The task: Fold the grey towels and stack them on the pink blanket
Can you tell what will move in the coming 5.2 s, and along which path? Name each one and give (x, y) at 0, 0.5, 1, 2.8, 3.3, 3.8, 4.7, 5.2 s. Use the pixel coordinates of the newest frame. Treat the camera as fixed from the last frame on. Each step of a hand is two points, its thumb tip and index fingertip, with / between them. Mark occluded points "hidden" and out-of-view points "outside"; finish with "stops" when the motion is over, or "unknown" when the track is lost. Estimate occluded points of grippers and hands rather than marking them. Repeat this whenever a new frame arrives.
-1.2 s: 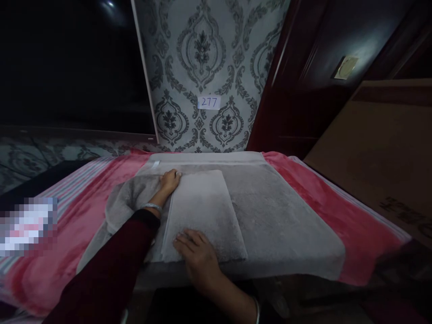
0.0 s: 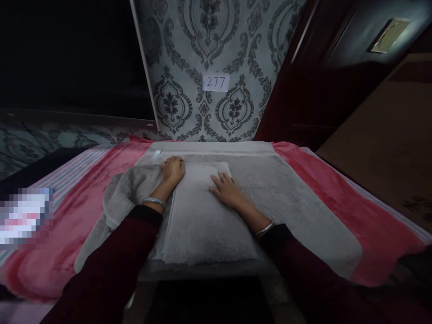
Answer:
grey fleece towel: (184, 209) (184, 210) (183, 208) (173, 219) (177, 217) (184, 213) (184, 211) (184, 208)
left hand: (185, 165)/(186, 163) (196, 171)/(193, 163) (203, 188)/(200, 174) (107, 195)/(109, 185) (128, 160)/(126, 151) (145, 152)/(143, 143) (148, 192)/(147, 187) (157, 202)/(154, 192)
right hand: (210, 186)/(212, 174) (211, 179)/(212, 170) (221, 216)/(218, 201) (145, 239)/(138, 221) (127, 230)/(151, 196) (145, 231)/(150, 199) (193, 193)/(190, 179) (205, 197)/(204, 182)

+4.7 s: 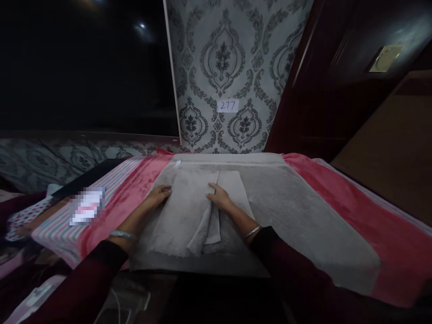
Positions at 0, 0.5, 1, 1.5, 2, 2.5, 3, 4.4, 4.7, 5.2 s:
grey fleece towel: (201, 211) (202, 208) (203, 209) (205, 208) (204, 208) (202, 208) (202, 210) (210, 210) stops
left hand: (173, 192)/(172, 188) (180, 200)/(177, 193) (182, 206)/(176, 196) (181, 210)/(172, 199) (181, 209)/(174, 201) (180, 209)/(174, 202) (179, 210)/(173, 202) (218, 167)/(218, 170) (218, 162)/(218, 166) (222, 171)/(221, 171)
right hand: (209, 195)/(206, 184) (219, 199)/(218, 187) (227, 211)/(220, 197) (231, 213)/(225, 201) (227, 196)/(225, 186) (222, 176)/(222, 174) (223, 173)/(223, 174) (223, 178)/(218, 179) (222, 206)/(217, 206) (231, 217)/(229, 224)

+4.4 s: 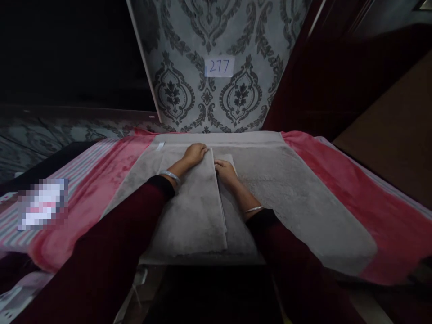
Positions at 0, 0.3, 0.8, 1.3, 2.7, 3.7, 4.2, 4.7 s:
grey fleece towel: (197, 200) (199, 198) (199, 200) (200, 199) (197, 201) (193, 202) (189, 204) (191, 205)
left hand: (206, 151)/(206, 154) (206, 145)/(206, 149) (211, 155)/(210, 155) (208, 151)/(209, 155) (193, 157)/(191, 159) (177, 158)/(177, 154) (162, 196)/(157, 181) unknown
right hand: (211, 165)/(206, 165) (208, 201)/(203, 200) (217, 215)/(215, 222) (219, 218)/(224, 221) (216, 228)/(219, 234) (216, 232)/(216, 224) (218, 232)/(217, 228) (218, 235)/(217, 224)

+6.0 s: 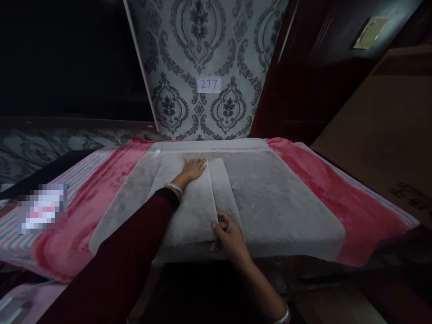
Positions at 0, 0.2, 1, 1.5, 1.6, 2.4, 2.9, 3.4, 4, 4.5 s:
left hand: (205, 166)/(206, 161) (202, 164)/(202, 161) (204, 164)/(207, 157) (206, 167)/(207, 161) (206, 165)/(205, 160) (179, 204)/(179, 187) (192, 231)/(195, 208) (203, 243)/(214, 222) (198, 241)/(215, 227) (186, 211)/(188, 193)
right hand: (210, 220)/(211, 218) (210, 220)/(212, 221) (201, 216)/(198, 202) (190, 239)/(187, 214) (191, 242)/(188, 216) (194, 192)/(194, 178) (195, 191)/(195, 178) (193, 185)/(192, 173) (196, 170)/(197, 164) (179, 177)/(176, 168)

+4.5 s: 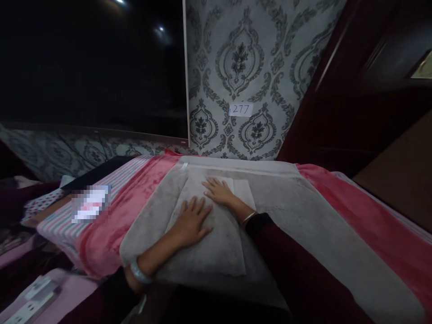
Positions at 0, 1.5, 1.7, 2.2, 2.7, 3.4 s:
left hand: (210, 229)/(213, 210) (195, 178)/(197, 175) (196, 179)/(198, 178) (199, 178)/(198, 172) (200, 186)/(199, 178) (195, 182)/(189, 171)
right hand: (205, 191)/(203, 182) (208, 188)/(207, 179) (208, 189)/(208, 179) (209, 188)/(208, 179) (220, 182)/(220, 178) unknown

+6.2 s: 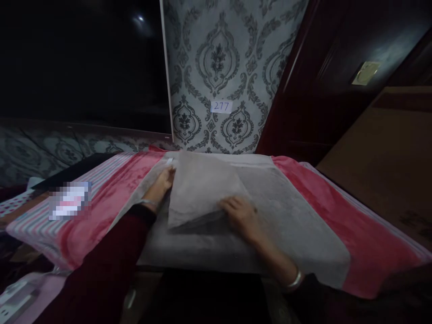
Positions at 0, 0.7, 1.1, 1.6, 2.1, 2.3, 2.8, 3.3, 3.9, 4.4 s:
left hand: (179, 170)/(181, 169) (171, 198)/(171, 192) (191, 226)/(194, 223) (186, 226)/(197, 213) (177, 224)/(186, 213) (178, 222)/(186, 216) (177, 222)/(183, 218) (173, 225)/(178, 212) (161, 226)/(171, 210) (176, 215)/(183, 199)
right hand: (231, 206)/(218, 203) (221, 232)/(214, 222) (243, 232)/(240, 219) (243, 231)/(236, 215) (242, 229)/(246, 223) (233, 236)/(232, 234) (228, 232)/(224, 233) (231, 233)/(226, 219) (238, 230)/(223, 219) (226, 218)/(218, 208)

